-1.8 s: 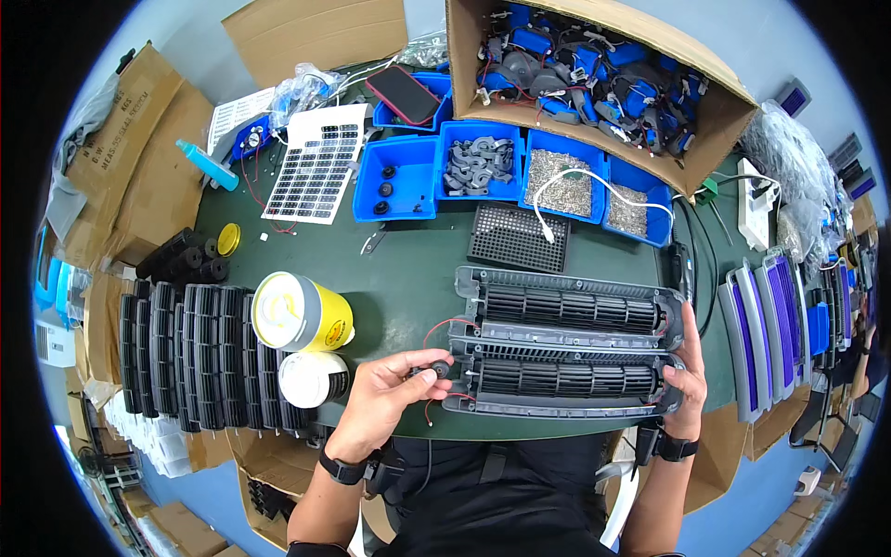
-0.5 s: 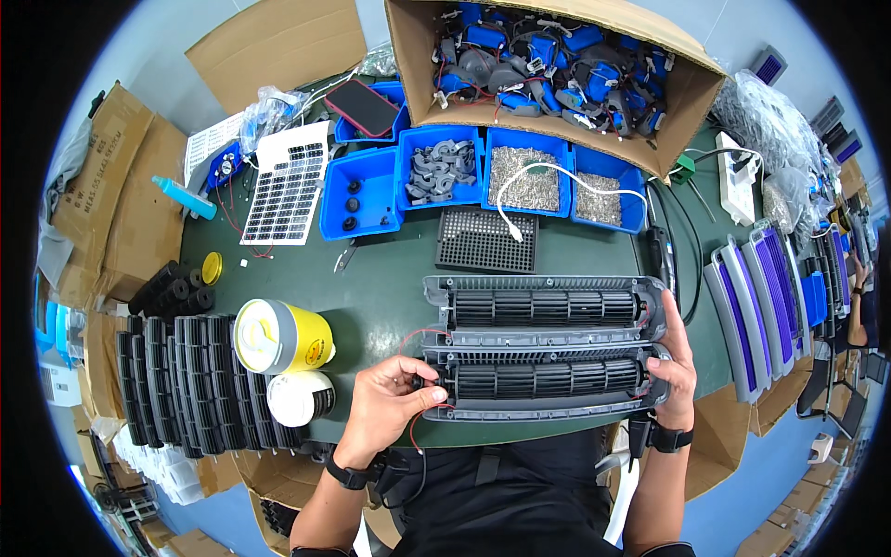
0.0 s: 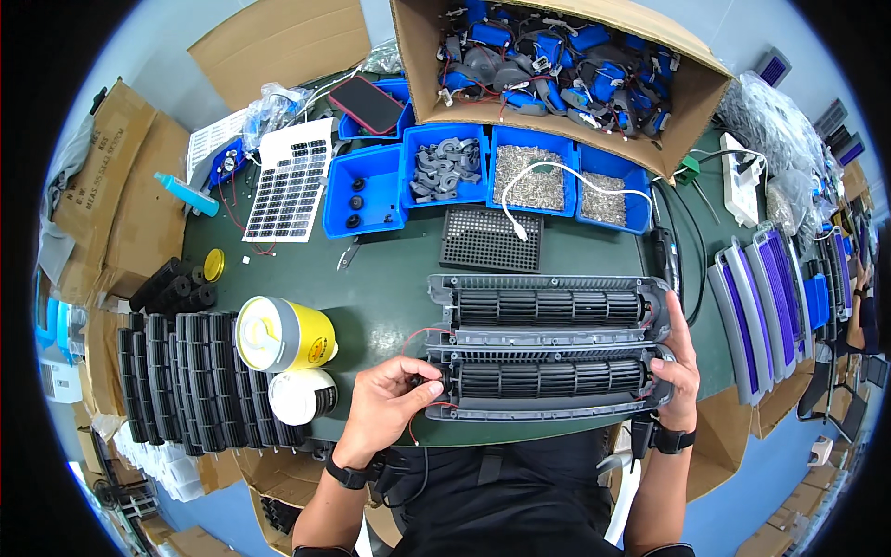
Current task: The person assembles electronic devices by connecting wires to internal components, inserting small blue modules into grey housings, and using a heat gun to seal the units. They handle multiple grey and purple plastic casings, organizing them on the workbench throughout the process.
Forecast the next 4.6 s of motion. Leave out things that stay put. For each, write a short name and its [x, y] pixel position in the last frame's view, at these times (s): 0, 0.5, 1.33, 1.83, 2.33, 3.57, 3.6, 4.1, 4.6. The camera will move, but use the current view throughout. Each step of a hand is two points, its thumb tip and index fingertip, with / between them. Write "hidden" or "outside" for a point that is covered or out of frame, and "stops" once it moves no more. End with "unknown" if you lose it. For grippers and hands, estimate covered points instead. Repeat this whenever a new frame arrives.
round black bearing cap: [416, 380] [417, 382] [388, 370] [421, 314] [431, 310] [448, 309] stops
left hand: [437, 383]/[439, 373] [439, 387]/[439, 375] [412, 375]/[408, 357] [416, 322]/[420, 299] [421, 316]/[415, 297] [440, 319]/[437, 302] [441, 318]/[438, 302] [445, 316]/[442, 297] [430, 341]/[421, 303]

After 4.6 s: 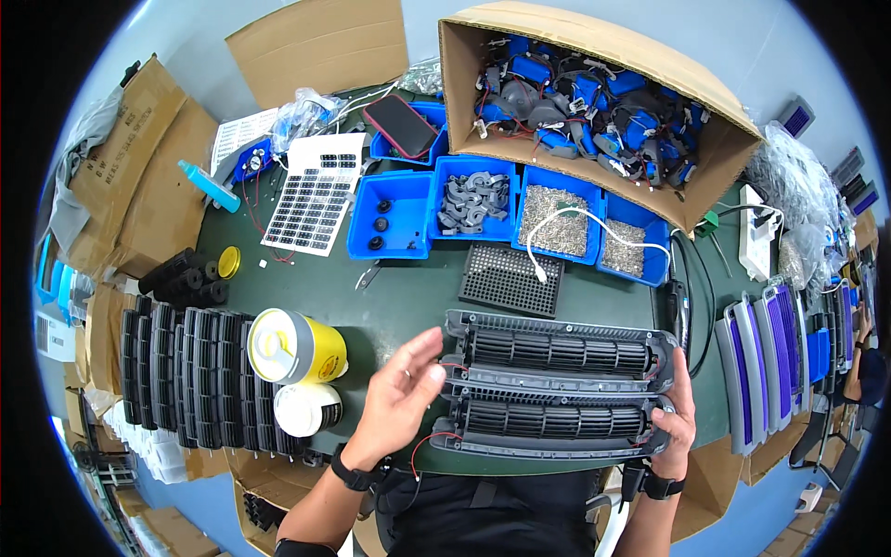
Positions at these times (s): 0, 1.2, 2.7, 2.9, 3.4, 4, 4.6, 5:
small grey plastic bracket: hidden hidden hidden [391, 377] [404, 401] [450, 411] [456, 414] [456, 415]
small grey plastic bracket: hidden hidden hidden [401, 369] [409, 388] stops
left hand: [441, 371]/[436, 333] [494, 214]/[493, 175] [417, 316]/[433, 294] [390, 398]/[403, 377] [398, 402]/[397, 379] [440, 428]/[437, 402] [454, 424]/[458, 407] [406, 399]/[395, 377]

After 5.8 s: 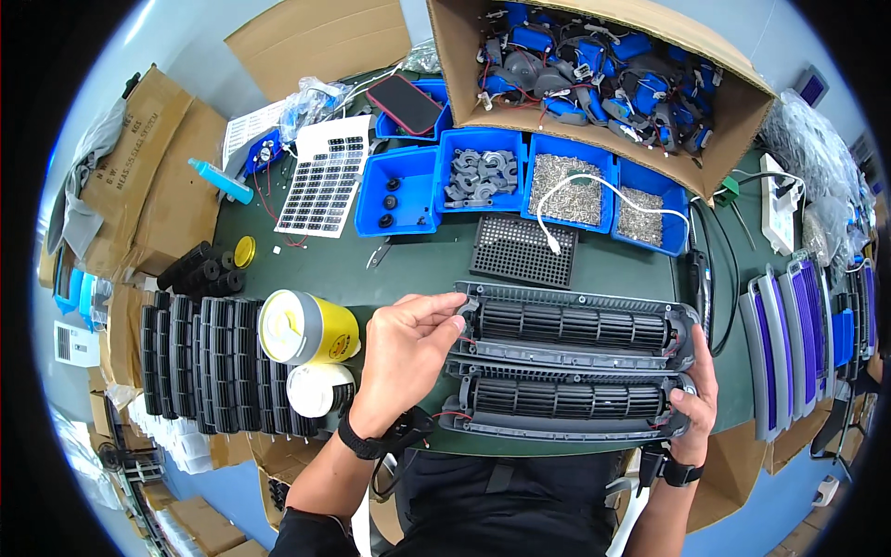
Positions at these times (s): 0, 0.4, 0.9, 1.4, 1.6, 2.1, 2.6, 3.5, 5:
black electric screwdriver: [700, 283] [700, 283] [700, 283] [700, 283] [700, 283] [700, 283] [700, 283] [546, 116] [477, 138]
small grey plastic bracket: [469, 312] [474, 310] [474, 314] [475, 315] [457, 287] stops
left hand: [458, 321]/[461, 298] [468, 322]/[466, 300] [470, 320]/[473, 301] [472, 318]/[477, 303] [541, 452]/[544, 407] [545, 370]/[554, 348] [498, 384]/[510, 368] [547, 354]/[562, 333] [553, 359]/[563, 335]
right hand: [678, 397]/[689, 324] [678, 399]/[689, 326] [680, 399]/[689, 326] [679, 396]/[688, 322] [676, 396]/[687, 322] [667, 388]/[684, 324] [677, 338]/[717, 292] [506, 98]/[514, 92] [449, 170]/[458, 138]

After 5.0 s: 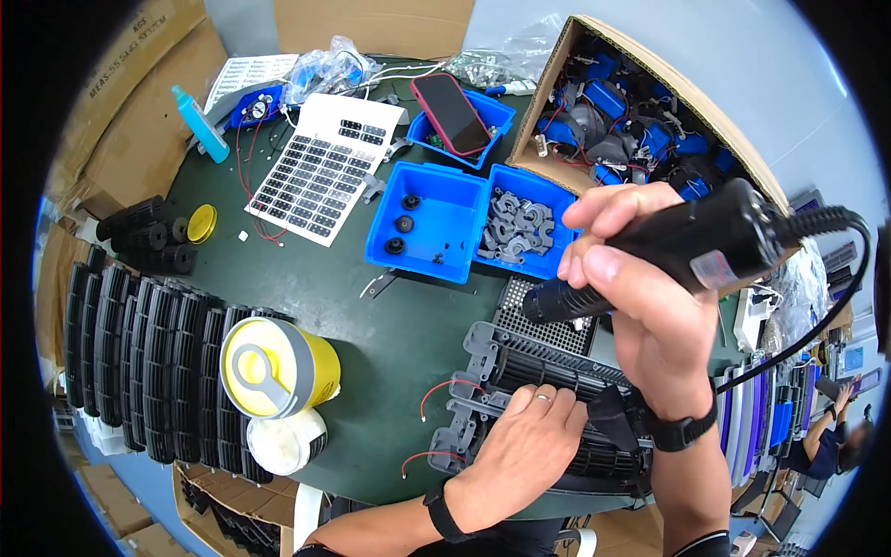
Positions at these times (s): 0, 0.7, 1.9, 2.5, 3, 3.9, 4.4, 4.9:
black electric screwdriver: [657, 253] [611, 287] [594, 234] [650, 257] [606, 354] [668, 275] [613, 239] [615, 241]
left hand: [558, 435]/[570, 412] [564, 438]/[568, 415] [555, 432]/[573, 410] [556, 433]/[569, 413] [575, 429]/[599, 381] [497, 454]/[480, 408] [469, 443]/[447, 397] [479, 441]/[460, 401]
right hand: [592, 262]/[601, 222] [513, 321]/[530, 293] [538, 247]/[546, 218] [577, 274]/[593, 234] [508, 382]/[538, 349] [598, 293]/[617, 251] [560, 246]/[572, 221] [562, 246]/[571, 224]

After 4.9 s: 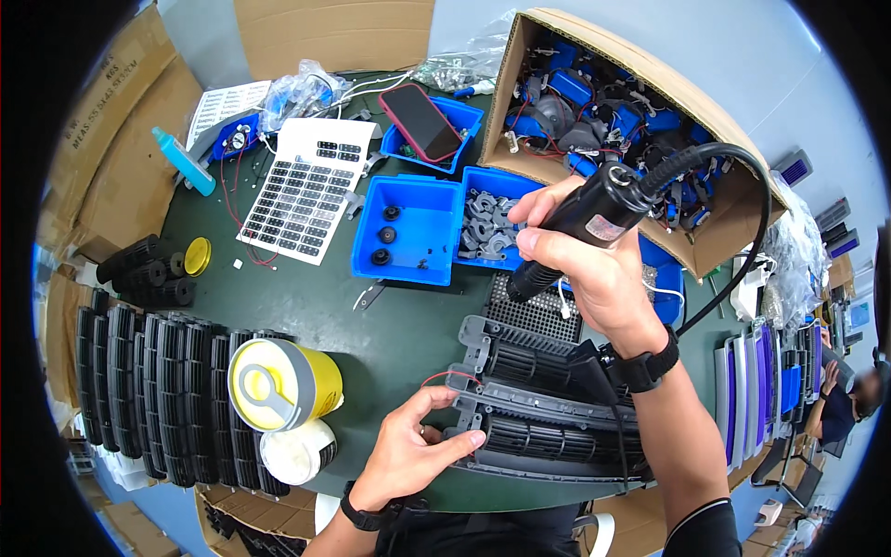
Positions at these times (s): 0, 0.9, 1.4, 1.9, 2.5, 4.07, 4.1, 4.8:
black electric screwdriver: [579, 228] [600, 441] [597, 466] [586, 461] [614, 253] [594, 492] [592, 491] [570, 490]
right hand: [529, 239]/[536, 217] [522, 473]/[538, 439] [505, 504]/[528, 470] [501, 496]/[511, 470] [542, 269]/[562, 233] [534, 517]/[556, 480] [528, 514]/[548, 482] [492, 510]/[503, 489]

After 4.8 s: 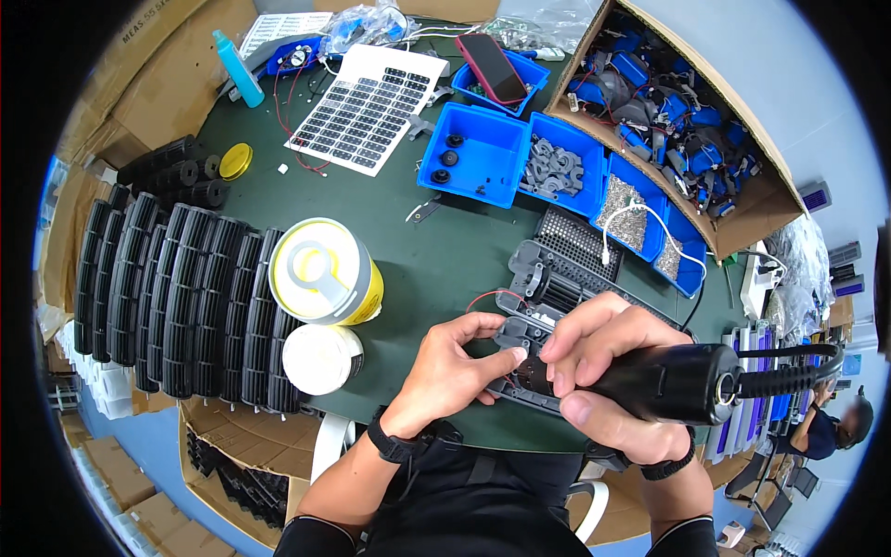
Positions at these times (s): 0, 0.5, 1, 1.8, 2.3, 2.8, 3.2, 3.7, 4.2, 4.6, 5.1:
grey fan housing with black rotor: [540, 390] [540, 390] [540, 390] [540, 390] [540, 390] [540, 390] [615, 395] [597, 405] [609, 435] [719, 382] [708, 336]
grey fan housing with black rotor: [569, 292] [569, 292] [569, 292] [569, 292] [569, 292] [569, 292] [569, 292] [569, 292] [614, 301] [722, 328] [742, 345]
black electric screwdriver: [643, 382] [700, 419] [747, 379] [633, 404] [619, 414] [747, 403] [719, 383] [723, 392] [728, 404] [733, 417] [733, 417]
left hand: [521, 353]/[507, 326] [518, 353]/[508, 321] [510, 357]/[505, 326] [520, 354]/[507, 322] [520, 356]/[508, 320] [515, 354]/[504, 324] [508, 351]/[502, 323] [499, 357]/[490, 332] [546, 375]/[520, 354] [734, 343]/[775, 245] [736, 311]/[749, 172]
right hand: [561, 409]/[579, 379] [620, 485]/[643, 447] [768, 406]/[780, 359] [542, 426]/[564, 395] [524, 447]/[538, 416] [760, 479]/[756, 380] [727, 332]/[727, 334] [667, 335]/[674, 314] [645, 300]/[645, 287] [717, 348]/[724, 351] [768, 369]/[806, 348]

